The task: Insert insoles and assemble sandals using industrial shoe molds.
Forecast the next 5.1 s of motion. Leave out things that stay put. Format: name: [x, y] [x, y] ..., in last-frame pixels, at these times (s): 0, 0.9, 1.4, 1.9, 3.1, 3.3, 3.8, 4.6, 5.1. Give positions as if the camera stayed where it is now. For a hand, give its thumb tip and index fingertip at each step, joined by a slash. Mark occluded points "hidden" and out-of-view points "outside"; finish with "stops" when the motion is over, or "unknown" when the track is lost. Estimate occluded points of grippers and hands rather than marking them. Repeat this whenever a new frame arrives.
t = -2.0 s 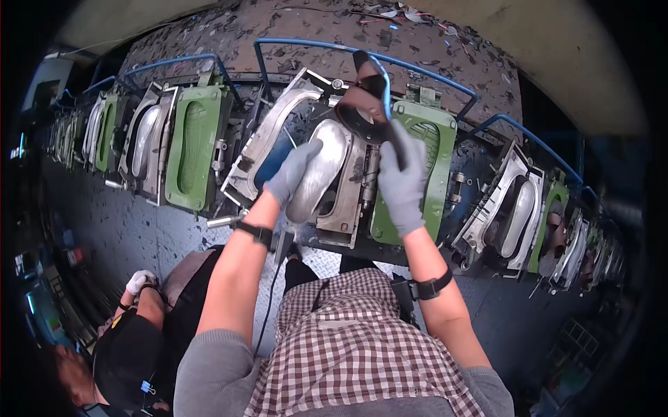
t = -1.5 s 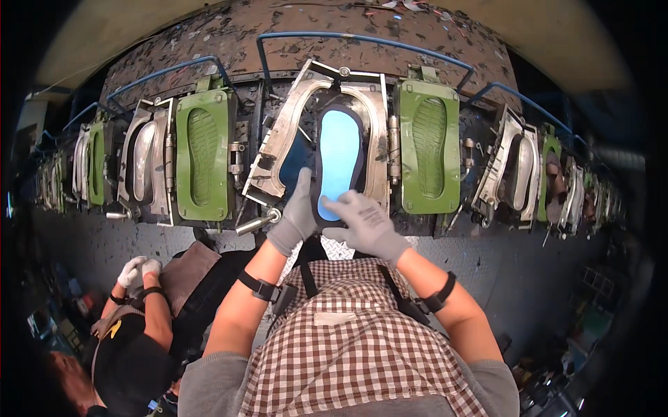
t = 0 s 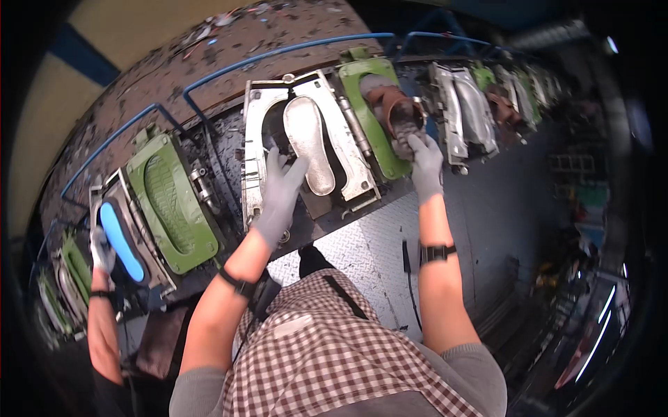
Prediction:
brown sandal with blue insole: [397, 117] [306, 164] [314, 165] [303, 145] [308, 138] stops
brown sandal with blue insole: [497, 106] [497, 106] [497, 106] [497, 106] [478, 104] [470, 133] [474, 134] [481, 107] [480, 108]
brown sandal with blue insole: [508, 112] [508, 112] [508, 112] [508, 112] [508, 112] [508, 112] [508, 112] [513, 110] [522, 105]
silver metal shoe last: [475, 113] [475, 113] [475, 113] [475, 113] [475, 142] hidden hidden hidden hidden
left hand: [303, 159]/[282, 148] [322, 207]/[324, 195] [310, 149]/[292, 132] [298, 148]/[273, 139] [459, 136]/[459, 134] [453, 144]/[460, 142] [475, 119]/[453, 106] [495, 133]/[484, 112] [532, 118]/[521, 100]
right hand: [407, 137]/[409, 130] [333, 212]/[326, 202] [329, 172]/[330, 146] [379, 134]/[376, 114] [483, 135]/[478, 125] [481, 171]/[474, 163] [476, 138]/[470, 129] [516, 122]/[515, 112] [536, 119]/[530, 115]

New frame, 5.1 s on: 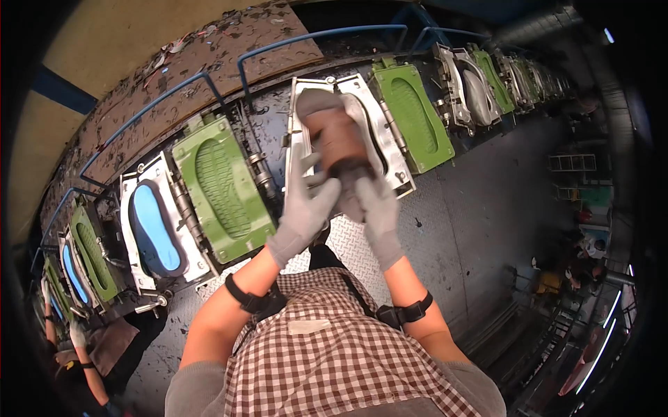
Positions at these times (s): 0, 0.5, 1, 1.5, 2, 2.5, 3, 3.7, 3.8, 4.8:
brown sandal with blue insole: [336, 146] [393, 82] [338, 148] [355, 154] [366, 131] [336, 131] hidden hidden hidden hidden
left hand: [332, 184]/[301, 147] [352, 138]/[343, 135] [366, 213]/[360, 200] [349, 139]/[339, 135] [351, 118]/[331, 117] [363, 139]/[335, 126] [501, 207]/[502, 192] [516, 295]/[516, 291] [520, 312]/[520, 309] [512, 406]/[516, 407]
right hand: [361, 177]/[364, 163] [396, 107]/[398, 93] [355, 199]/[351, 192] [362, 162]/[364, 150] [370, 133]/[364, 116] [466, 209]/[465, 201] [498, 303]/[498, 300] [496, 395]/[495, 395] [493, 406]/[493, 407] [515, 414]/[519, 412]

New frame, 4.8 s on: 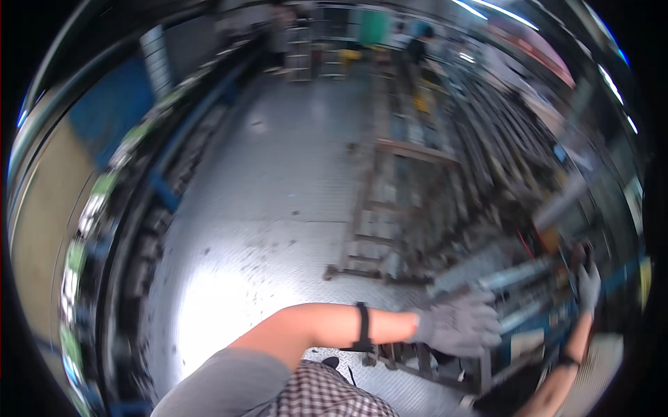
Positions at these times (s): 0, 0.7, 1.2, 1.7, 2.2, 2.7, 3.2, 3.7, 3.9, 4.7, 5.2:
brown sandal with blue insole: hidden [85, 242] [71, 318] [59, 302] [56, 271] [49, 289] [56, 300] [57, 298] [56, 293] [55, 275] [55, 275]
brown sandal with blue insole: hidden [154, 184] [114, 236] [102, 191] [102, 191] [102, 191] [102, 191] [102, 191] [102, 191] [108, 192] [83, 198]
silver metal shoe last: [91, 248] [91, 248] [91, 248] [91, 248] [79, 315] [98, 325] hidden hidden hidden hidden hidden
left hand: [476, 355]/[498, 339] [121, 252]/[136, 244] [83, 328]/[88, 329] [67, 311]/[74, 314] [67, 304]/[64, 309] [66, 308]/[70, 306] [65, 310]/[71, 314] [63, 299]/[66, 302] [61, 293]/[63, 299] [78, 230]/[78, 233] [91, 223]/[94, 226]
right hand: [578, 265]/[581, 247] [118, 238]/[120, 220] [91, 235]/[93, 231] [74, 235]/[76, 232] [68, 274]/[71, 273] [64, 299]/[62, 298] [65, 301]/[67, 296] [70, 301]/[73, 296] [67, 292]/[66, 287] [115, 190]/[114, 194] [88, 202]/[87, 199]

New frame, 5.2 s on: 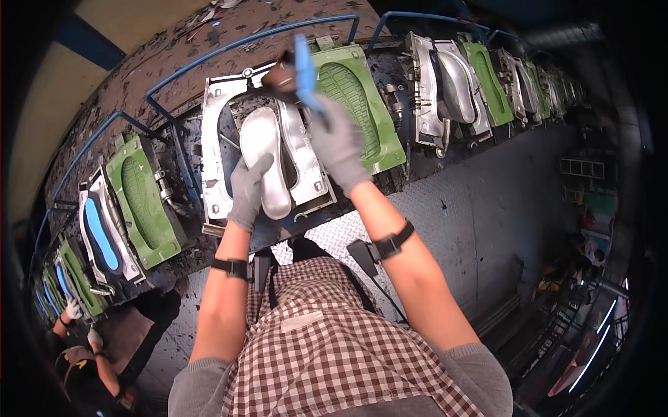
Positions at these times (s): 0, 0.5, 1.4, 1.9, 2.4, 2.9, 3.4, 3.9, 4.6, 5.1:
brown sandal with blue insole: [295, 75] [254, 171] [257, 142] [251, 139] [97, 247] stops
left hand: [267, 154]/[266, 148] [282, 228]/[278, 214] [245, 123]/[244, 119] [267, 151]/[248, 153] [300, 198]/[275, 181] [475, 245]/[476, 227] [500, 301]/[503, 294] [471, 367]/[471, 361] [449, 351]/[447, 344] [454, 341]/[449, 341]
right hand: [309, 123]/[311, 107] [271, 222]/[263, 212] [274, 141]/[276, 110] [359, 131]/[363, 123] [434, 164]/[411, 153] [497, 290]/[487, 292] [462, 361]/[457, 357] [435, 372]/[430, 371] [446, 360]/[444, 361] [455, 346]/[454, 346]

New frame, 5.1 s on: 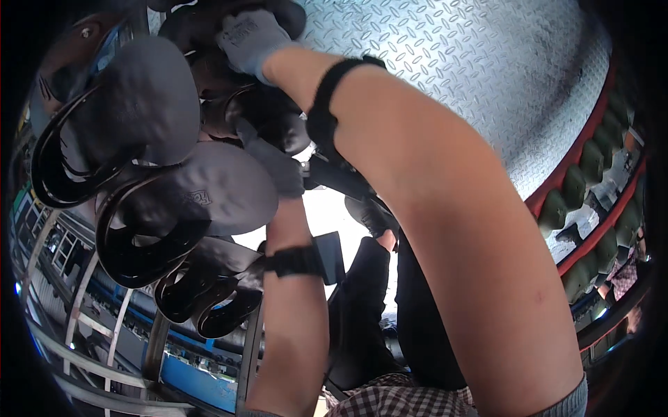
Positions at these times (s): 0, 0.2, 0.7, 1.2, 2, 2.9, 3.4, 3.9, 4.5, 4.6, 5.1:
brown sandal with blue insole: hidden hidden [358, 337] [327, 392] [334, 399] [357, 402] [382, 399] [400, 392] [394, 392] stops
brown sandal with blue insole: hidden hidden [393, 329] [327, 392] [345, 401] [320, 399] stops
brown sandal with blue insole: [214, 36] [278, 136] [427, 246] [351, 348] [308, 393] [311, 399] stops
brown sandal with blue insole: [261, 16] [293, 104] [475, 240] [351, 354] [295, 395] [302, 399] stops
silver metal shoe last: [336, 389] [336, 389] [336, 389] [336, 389] [336, 389] [336, 389] [397, 367] hidden hidden hidden hidden
left hand: [246, 123]/[267, 113] [276, 157]/[286, 151] [361, 350]/[363, 343] [326, 398]/[326, 387] [336, 402]/[337, 398] [371, 405]/[368, 402] [395, 388]/[392, 385] [406, 392]/[402, 387] [391, 395]/[391, 390] stops
right hand: [224, 60]/[228, 44] [267, 127]/[280, 113] [467, 269]/[472, 246] [353, 362]/[352, 342] [301, 400]/[295, 395] [353, 405]/[351, 403] [380, 401]/[377, 399] [400, 394]/[398, 391] [392, 392]/[386, 389] stops

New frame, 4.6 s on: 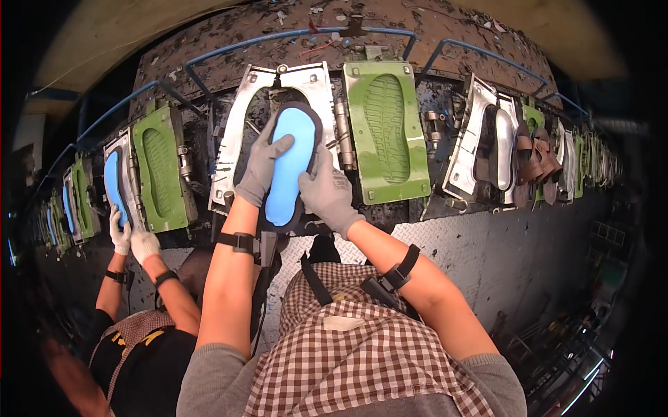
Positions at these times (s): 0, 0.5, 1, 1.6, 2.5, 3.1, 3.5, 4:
brown sandal with blue insole: [290, 165] [278, 141] [281, 161] [279, 139] [311, 124] stops
brown sandal with blue insole: [526, 164] [526, 164] [526, 164] [526, 164] [530, 120] [490, 172] [506, 157] [532, 143]
silver metal shoe last: [504, 149] [504, 149] [504, 149] [504, 149] [494, 173] hidden hidden hidden
left hand: [290, 138]/[284, 114] [280, 112]/[278, 102] [279, 131]/[282, 123] [282, 143]/[265, 138] [496, 168]/[487, 158] [481, 180]/[473, 172] [495, 142]/[485, 135] [522, 177]/[512, 149]
right hand: [304, 177]/[321, 148] [300, 133]/[306, 98] [298, 169]/[292, 134] [406, 168]/[401, 139] [523, 149]/[523, 136] [497, 175]/[492, 155] [501, 161]/[505, 139] [551, 175]/[563, 156]

